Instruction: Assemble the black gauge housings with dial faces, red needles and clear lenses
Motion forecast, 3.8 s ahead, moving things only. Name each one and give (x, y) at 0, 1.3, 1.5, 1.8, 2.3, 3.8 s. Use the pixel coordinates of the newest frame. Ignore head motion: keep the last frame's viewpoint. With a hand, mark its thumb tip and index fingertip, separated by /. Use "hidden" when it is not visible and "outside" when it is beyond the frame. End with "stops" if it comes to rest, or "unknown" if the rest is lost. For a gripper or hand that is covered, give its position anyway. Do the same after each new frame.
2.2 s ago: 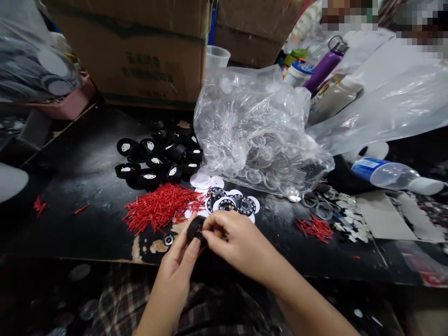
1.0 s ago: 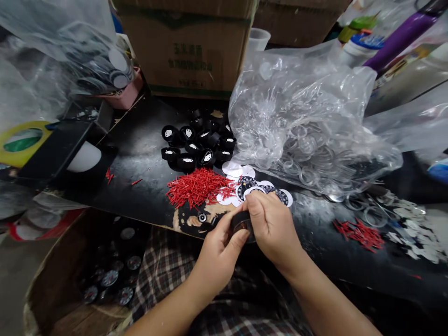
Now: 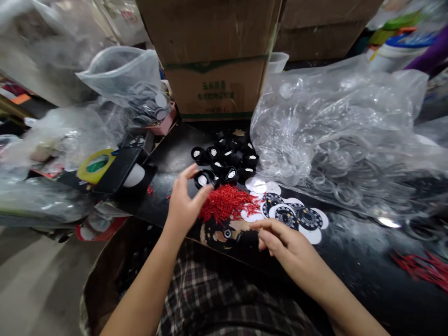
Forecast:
black gauge housing: (203, 179) (249, 235) (248, 235) (241, 223) (253, 229) (231, 225)
black printed dial face: hidden (289, 216) (288, 215) (260, 228) (260, 232) (232, 224)
left hand: (210, 187)/(197, 165) (239, 227)/(251, 222) (238, 227)/(251, 223) (229, 217)/(245, 212) (246, 228)/(250, 216) (233, 225)/(239, 219)
right hand: (256, 229)/(247, 231) (286, 222)/(286, 207) (292, 221)/(288, 213) (276, 238)/(263, 231) (268, 227)/(259, 222) (254, 228)/(253, 231)

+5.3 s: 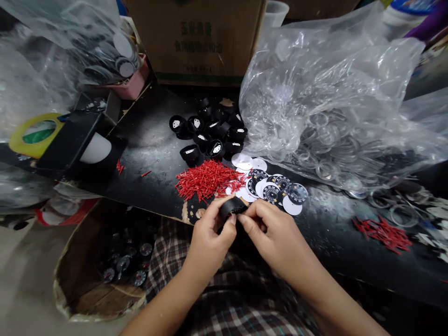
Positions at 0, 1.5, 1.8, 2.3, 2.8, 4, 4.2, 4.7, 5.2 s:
black gauge housing: (232, 210) (243, 210) (249, 216) (175, 243) hidden hidden hidden hidden hidden
black gauge housing: (190, 154) (190, 154) (190, 154) (190, 154) (186, 152) (236, 212) (230, 204) (238, 212) (235, 223)
black printed dial face: hidden hidden hidden hidden hidden (262, 202) (256, 208) (243, 214) (237, 225)
clear round lens: hidden (244, 209) (250, 219) hidden hidden hidden hidden hidden hidden
left hand: (233, 215)/(236, 200) (244, 207)/(247, 193) (257, 223)/(255, 199) (177, 243)/(177, 223) (196, 152)/(183, 136) (222, 204)/(237, 200) (222, 203)/(228, 194) (236, 216)/(240, 198) (238, 228)/(241, 211)
right hand: (241, 216)/(247, 230) (254, 206)/(240, 190) (253, 196)/(252, 209) (234, 205)/(231, 217) (230, 221)/(232, 233) (267, 203)/(264, 190) (258, 202)/(254, 195) (246, 204)/(250, 206) (247, 223)/(244, 216)

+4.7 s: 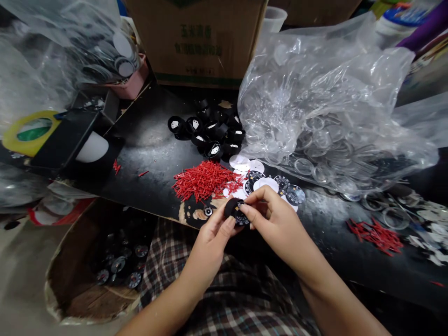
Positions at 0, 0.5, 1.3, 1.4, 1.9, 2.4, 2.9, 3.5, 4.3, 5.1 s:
black gauge housing: (235, 213) (232, 224) (204, 202) (205, 201) (218, 203) (227, 200) (228, 207) (233, 204) (238, 203) (241, 221)
black printed dial face: (240, 215) (234, 226) (206, 201) (207, 201) (219, 203) (229, 199) hidden hidden (239, 203) hidden
red gauge needle: hidden hidden (231, 189) (230, 190) (234, 201) (231, 205) hidden hidden (238, 204) hidden
clear round lens: hidden hidden hidden hidden hidden hidden hidden hidden (313, 168) (242, 225)
left hand: (234, 217)/(237, 199) (235, 228)/(239, 212) (206, 203)/(206, 194) (208, 202)/(208, 193) (219, 204)/(223, 194) (233, 205)/(231, 189) (233, 212)/(232, 199) (233, 210)/(235, 193) (230, 205)/(231, 191) (250, 225)/(250, 202)
right hand: (244, 205)/(247, 207) (244, 224)/(241, 216) (237, 190)/(238, 194) (235, 190)/(236, 192) (239, 203)/(237, 205) (238, 204)/(238, 212) (238, 211)/(241, 223) (240, 208)/(239, 213) (310, 168)/(305, 162) (247, 193)/(247, 214)

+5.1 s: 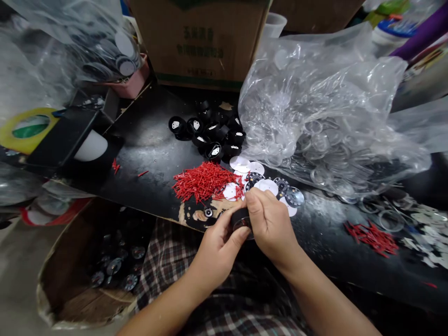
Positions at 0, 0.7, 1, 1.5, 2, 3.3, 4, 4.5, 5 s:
black gauge housing: (214, 150) (214, 150) (215, 151) (231, 218) (223, 198) (238, 224) (213, 206) (226, 204) (227, 212)
black printed dial face: hidden hidden hidden hidden (247, 203) (242, 225) (214, 205) (227, 204) (233, 206)
red gauge needle: hidden hidden hidden hidden hidden hidden (228, 202) (226, 211) (226, 218)
left hand: (250, 226)/(250, 203) (203, 170)/(198, 155) (226, 159)/(217, 137) (226, 214)/(231, 203) (213, 191)/(232, 186) (241, 226)/(244, 212) (213, 206)/(215, 196) (225, 209)/(225, 196) (232, 216)/(229, 207)
right hand: (247, 194)/(247, 216) (222, 217)/(217, 225) (242, 211)/(233, 205) (267, 191)/(270, 177) (251, 209)/(244, 206) (250, 221)/(249, 217) (231, 205)/(233, 207) (234, 212)/(233, 220) (238, 217)/(242, 231)

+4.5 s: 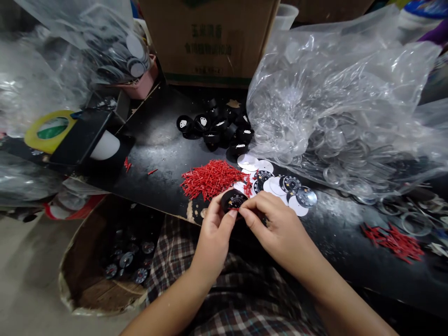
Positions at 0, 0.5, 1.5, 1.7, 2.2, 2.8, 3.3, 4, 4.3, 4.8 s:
black gauge housing: (234, 203) (236, 210) (252, 207) (246, 205) (254, 202) (256, 219) hidden hidden hidden hidden
black gauge housing: (185, 123) (185, 123) (185, 123) (185, 123) (185, 123) (185, 123) (185, 123) (176, 127) (207, 186) (233, 209)
black printed dial face: (235, 203) (241, 205) (254, 209) (249, 207) (254, 201) (257, 220) hidden hidden hidden hidden
red gauge needle: (234, 209) (235, 216) (253, 209) (249, 209) hidden hidden hidden hidden hidden hidden
clear round lens: hidden hidden (356, 170) (339, 170) (258, 199) (258, 221) hidden hidden hidden hidden
left hand: (234, 207)/(233, 194) (240, 214)/(238, 205) (248, 211)/(244, 195) (245, 208)/(242, 192) (241, 196)/(254, 195) (260, 223)/(262, 201) (154, 243)/(152, 225) (175, 127)/(177, 125) (209, 183)/(209, 176) (223, 197)/(237, 195)
right hand: (243, 210)/(242, 218) (247, 215)/(251, 230) (286, 189)/(280, 195) (336, 173)/(332, 165) (268, 214)/(257, 199) (260, 189)/(260, 209) (247, 199)/(242, 207) (259, 212)/(254, 219) (288, 188)/(292, 176) (295, 181)/(288, 183)

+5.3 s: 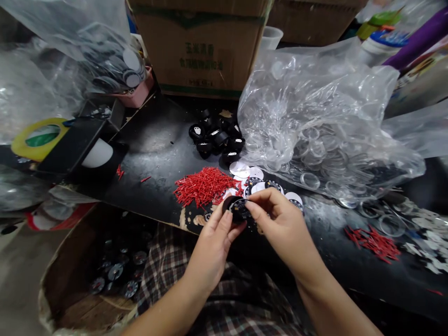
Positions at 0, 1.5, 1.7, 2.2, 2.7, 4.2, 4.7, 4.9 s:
black gauge housing: (234, 209) (238, 229) (213, 225) (210, 216) (211, 213) (231, 218) (231, 217) (238, 215)
black printed dial face: (239, 209) (240, 229) (214, 224) (208, 215) (210, 213) hidden hidden hidden
red gauge needle: hidden hidden hidden (237, 200) (226, 210) hidden hidden hidden
left hand: (228, 209)/(232, 197) (239, 232)/(239, 218) (217, 227)/(217, 216) (212, 215)/(212, 208) (213, 214)/(218, 208) (233, 224)/(236, 209) (228, 217)/(232, 206) (236, 222)/(233, 205)
right hand: (250, 204)/(249, 203) (247, 227)/(245, 220) (244, 212)/(238, 210) (239, 203)/(238, 204) (230, 210)/(232, 212) (239, 224)/(248, 240) (240, 218)/(238, 224) (255, 213)/(253, 218)

